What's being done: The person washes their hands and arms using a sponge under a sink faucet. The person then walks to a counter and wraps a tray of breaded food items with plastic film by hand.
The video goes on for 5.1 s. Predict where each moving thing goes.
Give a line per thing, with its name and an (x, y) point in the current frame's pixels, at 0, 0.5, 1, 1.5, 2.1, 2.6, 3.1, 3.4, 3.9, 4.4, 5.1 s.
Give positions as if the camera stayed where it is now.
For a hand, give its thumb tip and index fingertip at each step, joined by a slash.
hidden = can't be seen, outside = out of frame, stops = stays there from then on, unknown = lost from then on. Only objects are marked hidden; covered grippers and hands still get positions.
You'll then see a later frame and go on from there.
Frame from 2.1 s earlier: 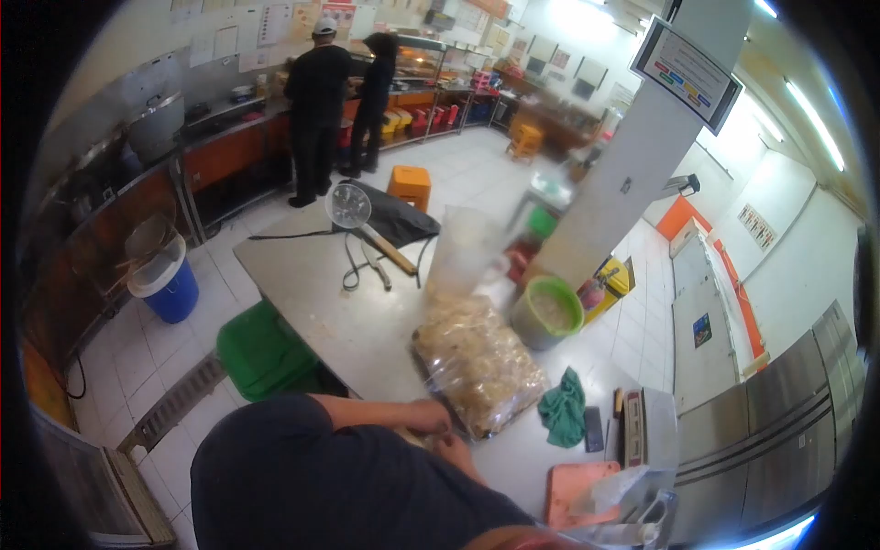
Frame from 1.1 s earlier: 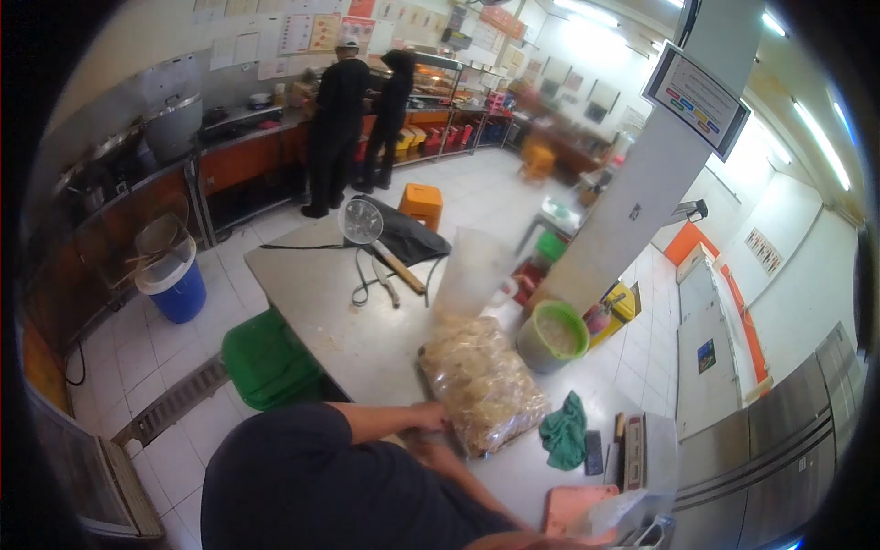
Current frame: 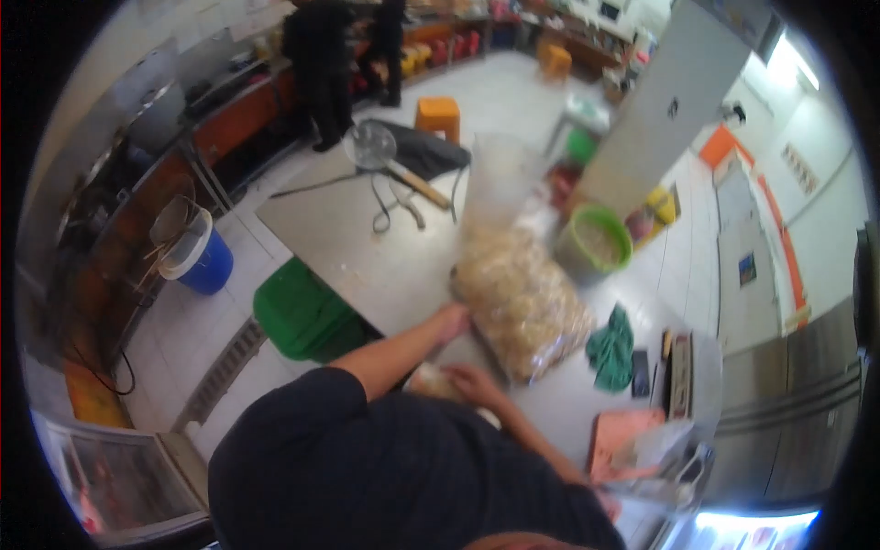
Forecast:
tray of breaded food wrapped in film: (521, 302) (522, 305) (518, 306) (501, 308) stops
left hand: (473, 308)/(479, 306) (485, 325)/(490, 331) (470, 307)/(472, 312) (452, 290)/(451, 287) (453, 291)/(451, 291) (377, 341)/(376, 335) (308, 407)/(305, 407) (332, 401)/(329, 399) (334, 412)/(329, 408) (379, 359)/(376, 360) (421, 369)/(420, 344)
right hand: (448, 375)/(443, 368) (564, 359)/(573, 352) (531, 369)/(522, 371) (550, 352)/(545, 352) (550, 346)/(545, 350) (569, 317)/(566, 312) (565, 340)/(566, 335) (573, 317)/(578, 309) (480, 342)/(483, 324) (541, 424)/(549, 438) (533, 420)/(525, 420)

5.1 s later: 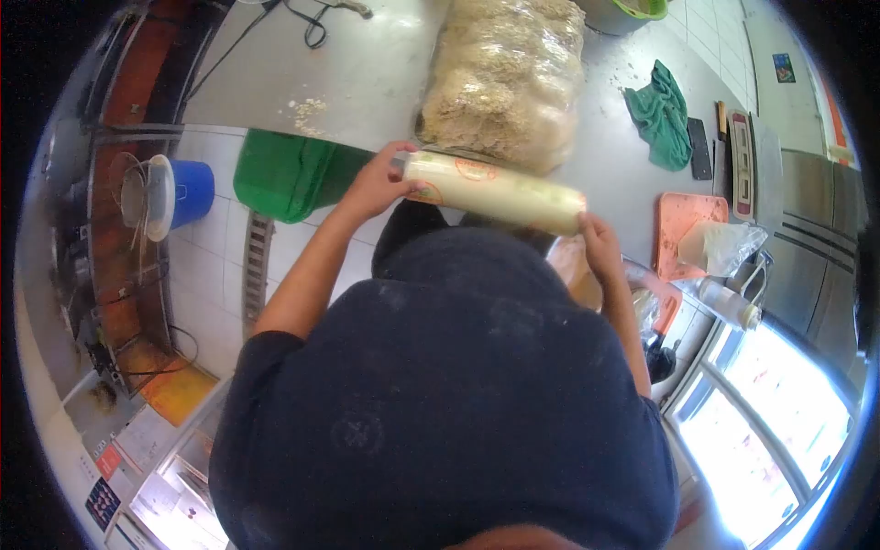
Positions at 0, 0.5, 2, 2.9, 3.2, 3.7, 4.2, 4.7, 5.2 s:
roll of plastic cling film: (492, 191) (495, 194) (481, 192) (484, 188) (473, 187) (469, 195) (458, 193) (458, 193) (496, 180)
left hand: (422, 181)/(412, 149) (418, 168)/(413, 163) (437, 201)/(445, 176) (433, 194)/(432, 175) (415, 209)/(424, 169) (420, 157)/(418, 132) (432, 73)/(434, 72) (449, 74)/(444, 78) (399, 179)/(368, 172)
right hand: (586, 212)/(576, 211) (586, 206)/(591, 209) (516, 209)/(529, 209) (535, 215)/(539, 208) (537, 215)/(545, 187) (535, 216)/(540, 195) (529, 207)/(534, 207) (527, 207)/(533, 212) (584, 228)/(584, 225)

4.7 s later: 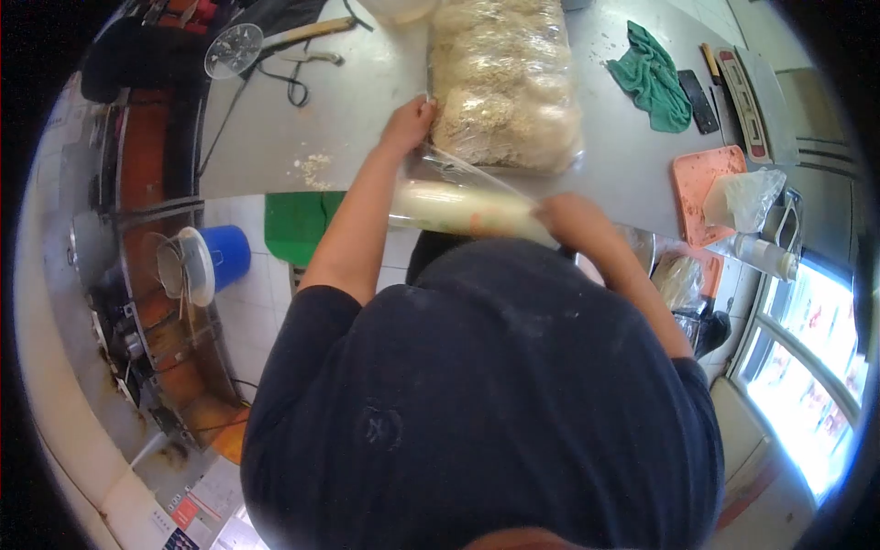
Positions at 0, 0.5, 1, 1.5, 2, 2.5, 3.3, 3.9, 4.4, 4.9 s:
roll of plastic cling film: (473, 213) (497, 199) (507, 223) (457, 354) (536, 523) outside (457, 430) (520, 194) (523, 195) (523, 145)
left hand: (432, 101)/(429, 104) (404, 226)/(375, 226) (350, 256)/(309, 247) (229, 405)/(185, 393) (217, 522)/(165, 520) outside unknown
right hand: (538, 215)/(546, 217) (592, 228)/(593, 223) (670, 250)/(671, 239) (772, 339)/(788, 323) (817, 409)/(845, 385) unknown

